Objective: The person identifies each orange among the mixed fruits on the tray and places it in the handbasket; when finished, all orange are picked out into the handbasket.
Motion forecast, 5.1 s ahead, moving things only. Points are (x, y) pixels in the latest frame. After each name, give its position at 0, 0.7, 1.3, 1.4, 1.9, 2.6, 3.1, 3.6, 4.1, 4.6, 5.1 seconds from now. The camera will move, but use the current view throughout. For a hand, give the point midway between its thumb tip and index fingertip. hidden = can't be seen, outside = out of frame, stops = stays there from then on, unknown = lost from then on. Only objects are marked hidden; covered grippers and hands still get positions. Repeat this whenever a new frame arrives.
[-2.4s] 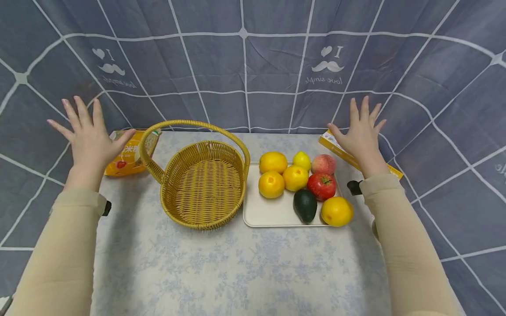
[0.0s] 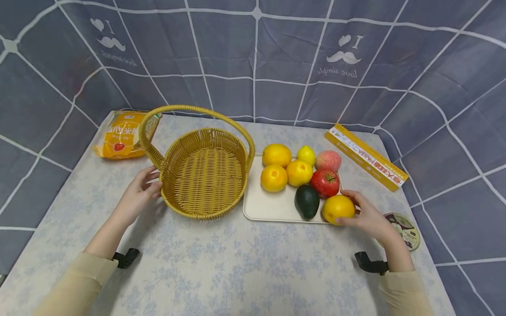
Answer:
orange: (338, 210) (341, 208) (293, 192) (276, 191) (213, 188) (185, 191) stops
right hand: (336, 205) (338, 205) (293, 190) (276, 188) (209, 185) (182, 188) (181, 187) (192, 188) (253, 179) (272, 172) (267, 173)

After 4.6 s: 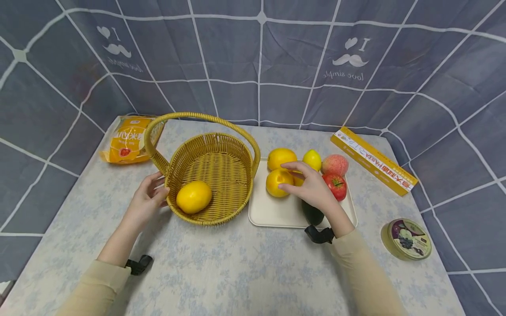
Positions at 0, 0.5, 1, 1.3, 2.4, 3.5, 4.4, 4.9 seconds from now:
orange: (279, 183) (278, 182) (275, 184) (274, 185) (258, 193) (219, 178) (223, 185) (224, 186)
right hand: (278, 177) (272, 177) (268, 185) (269, 187) (256, 191) (216, 175) (220, 183) (218, 185)

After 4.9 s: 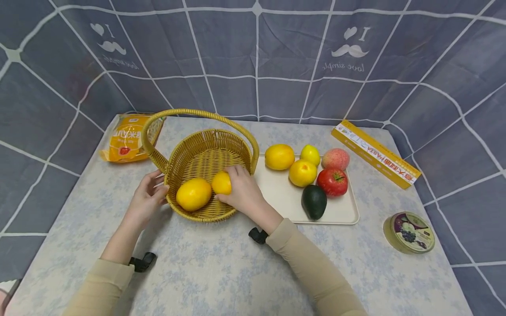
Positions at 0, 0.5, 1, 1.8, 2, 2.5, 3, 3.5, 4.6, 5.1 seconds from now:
orange: (302, 173) (302, 173) (302, 173) (302, 172) (302, 172) (300, 171) (299, 172) (302, 173) (224, 174) (197, 149)
right hand: (217, 183) (229, 184) (281, 170) (300, 166) (300, 167) (298, 169) (297, 170) (300, 169) (223, 169) (194, 139)

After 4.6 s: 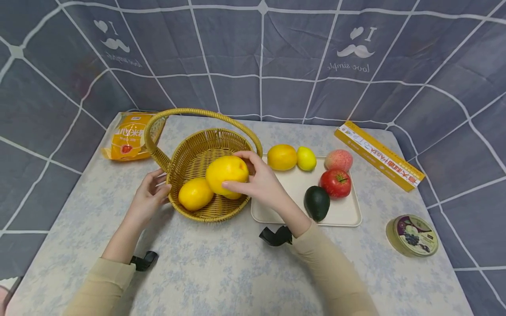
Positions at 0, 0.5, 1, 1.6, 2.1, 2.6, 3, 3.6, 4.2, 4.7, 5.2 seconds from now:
orange: (227, 175) (200, 149) (191, 158) (190, 167) (194, 169) (201, 169) stops
right hand: (226, 169) (197, 139) (188, 150) (186, 161) (188, 159) (193, 157) (226, 175) (284, 154) (281, 143) (275, 151) (273, 155)

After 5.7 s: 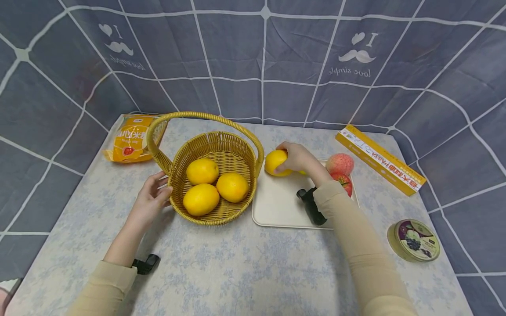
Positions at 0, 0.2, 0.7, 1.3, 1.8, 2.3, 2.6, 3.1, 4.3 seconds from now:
orange: (277, 162) (278, 162) (281, 166) (260, 188) (221, 180) (214, 142) (218, 144) (224, 158) (226, 158)
right hand: (274, 160) (274, 159) (278, 162) (258, 184) (219, 174) (211, 135) (216, 135) (225, 150) (221, 172)

